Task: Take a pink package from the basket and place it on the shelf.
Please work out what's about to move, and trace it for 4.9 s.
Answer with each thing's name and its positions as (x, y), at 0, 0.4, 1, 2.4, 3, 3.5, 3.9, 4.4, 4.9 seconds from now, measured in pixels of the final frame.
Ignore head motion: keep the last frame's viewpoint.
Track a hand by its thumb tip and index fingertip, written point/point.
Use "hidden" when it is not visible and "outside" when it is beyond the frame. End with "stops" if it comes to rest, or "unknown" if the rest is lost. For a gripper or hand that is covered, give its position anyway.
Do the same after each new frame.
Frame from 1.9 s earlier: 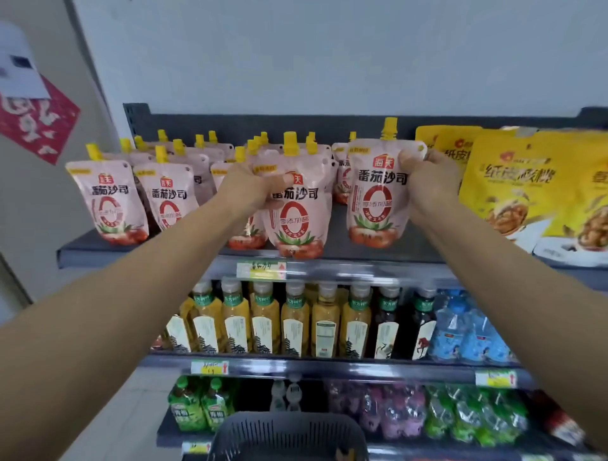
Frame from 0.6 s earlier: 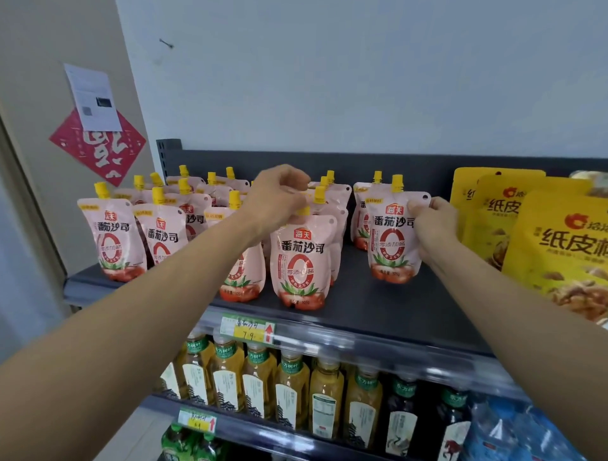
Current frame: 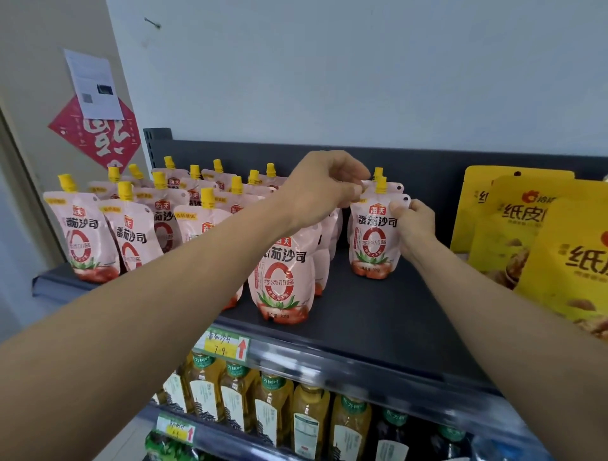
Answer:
pink ketchup pouch with yellow cap: (374, 234) (374, 232) (374, 235) (372, 232) (374, 212) stops
left hand: (356, 186)/(369, 174) (357, 191)/(370, 180) (349, 207)/(364, 197) (332, 234)/(348, 227) (315, 357)/(327, 356) outside outside outside outside
right hand: (393, 204)/(392, 203) (389, 212)/(389, 205) (382, 239)/(385, 224) (373, 235)/(384, 219) (370, 274)/(373, 262) outside unknown

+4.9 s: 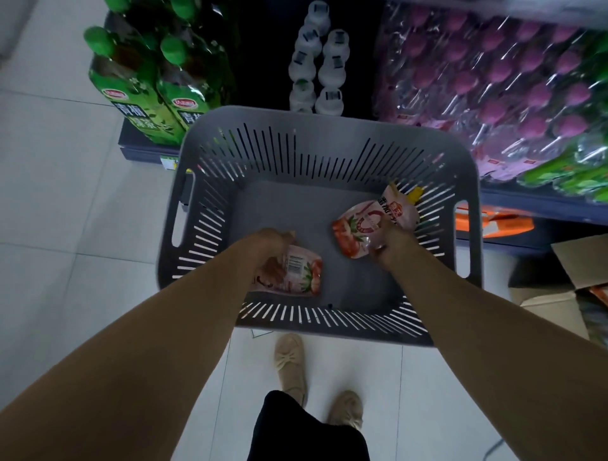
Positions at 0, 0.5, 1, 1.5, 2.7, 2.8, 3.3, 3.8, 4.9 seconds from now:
pink ketchup pouch with yellow cap: (290, 271) (290, 256) (383, 231) hidden hidden hidden hidden hidden hidden
pink ketchup pouch with yellow cap: (373, 223) (373, 217) (507, 164) hidden hidden hidden hidden hidden hidden
left hand: (295, 234)/(285, 259) (284, 243)/(279, 237) (293, 178)/(305, 138) unknown
right hand: (377, 216)/(373, 220) (378, 214)/(382, 211) (514, 149)/(514, 155) unknown

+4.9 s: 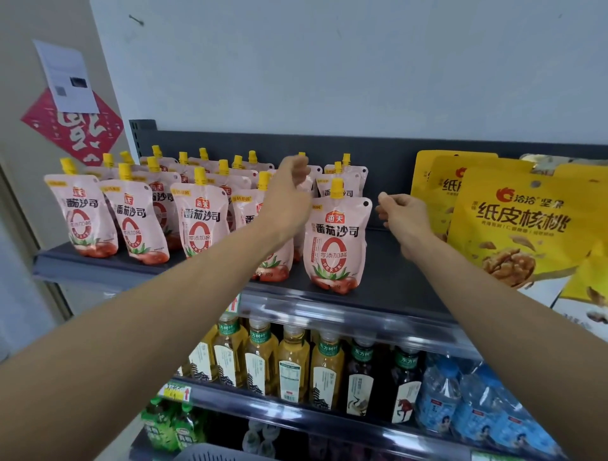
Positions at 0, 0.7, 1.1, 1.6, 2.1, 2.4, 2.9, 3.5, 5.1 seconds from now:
pink ketchup pouch with yellow cap: (335, 189) (346, 191) (347, 195) (386, 137) (385, 136) (384, 139) (371, 146) (351, 192) hidden
left hand: (303, 196)/(304, 156) (317, 166)/(336, 157) (322, 163)/(340, 154) (361, 163)/(347, 161) (355, 173)/(350, 162) (352, 172)/(345, 160) (347, 126)/(354, 130) (326, 159)/(332, 151) (324, 161)/(329, 160)
right hand: (383, 193)/(378, 197) (342, 224)/(344, 226) (353, 221)/(357, 220) (387, 152)/(386, 146) (386, 120)/(381, 119) (383, 109)/(390, 115) (372, 121)/(373, 115) (347, 186)/(350, 181) unknown

